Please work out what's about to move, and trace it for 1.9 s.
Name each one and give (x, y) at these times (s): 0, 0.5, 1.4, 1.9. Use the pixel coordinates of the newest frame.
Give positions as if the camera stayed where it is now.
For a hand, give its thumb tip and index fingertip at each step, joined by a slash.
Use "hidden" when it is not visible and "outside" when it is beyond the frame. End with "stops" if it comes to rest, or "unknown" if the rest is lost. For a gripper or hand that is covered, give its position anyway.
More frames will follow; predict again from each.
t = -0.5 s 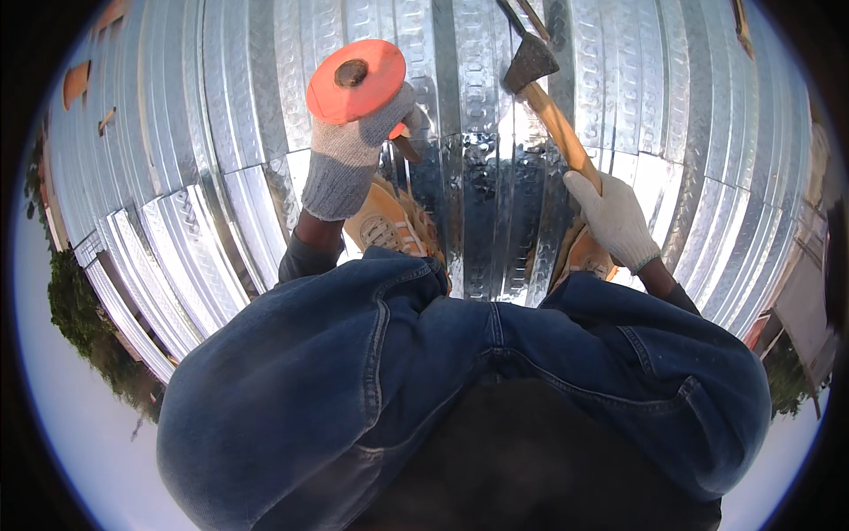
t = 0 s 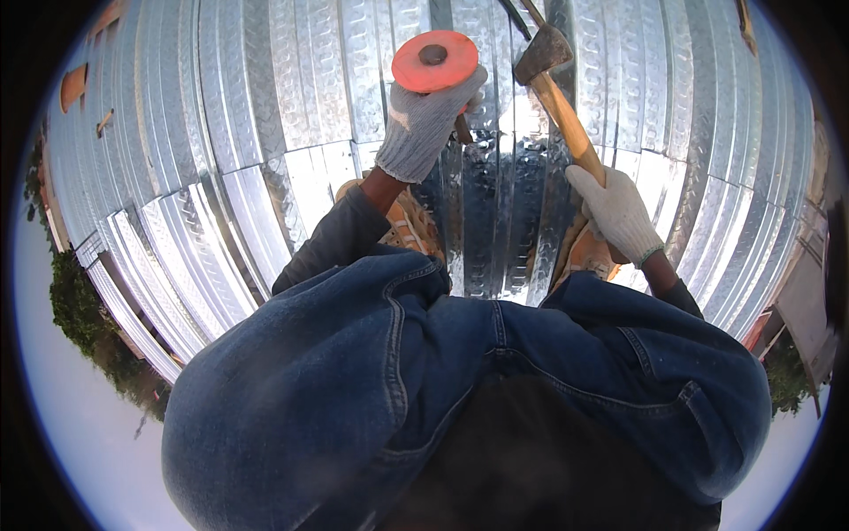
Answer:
chisel with orange hand guard: (443, 82) (472, 78) (462, 57) (468, 49)
wooden-handled hatchet: (562, 117) (565, 117) (633, 85) (617, 66)
left hand: (476, 80)/(473, 83) (507, 87)/(498, 84) (505, 53)/(492, 49) (509, 33)/(488, 33)
right hand: (571, 172)/(587, 200) (572, 174)/(584, 196) (615, 145)/(617, 141) (613, 124)/(623, 114)

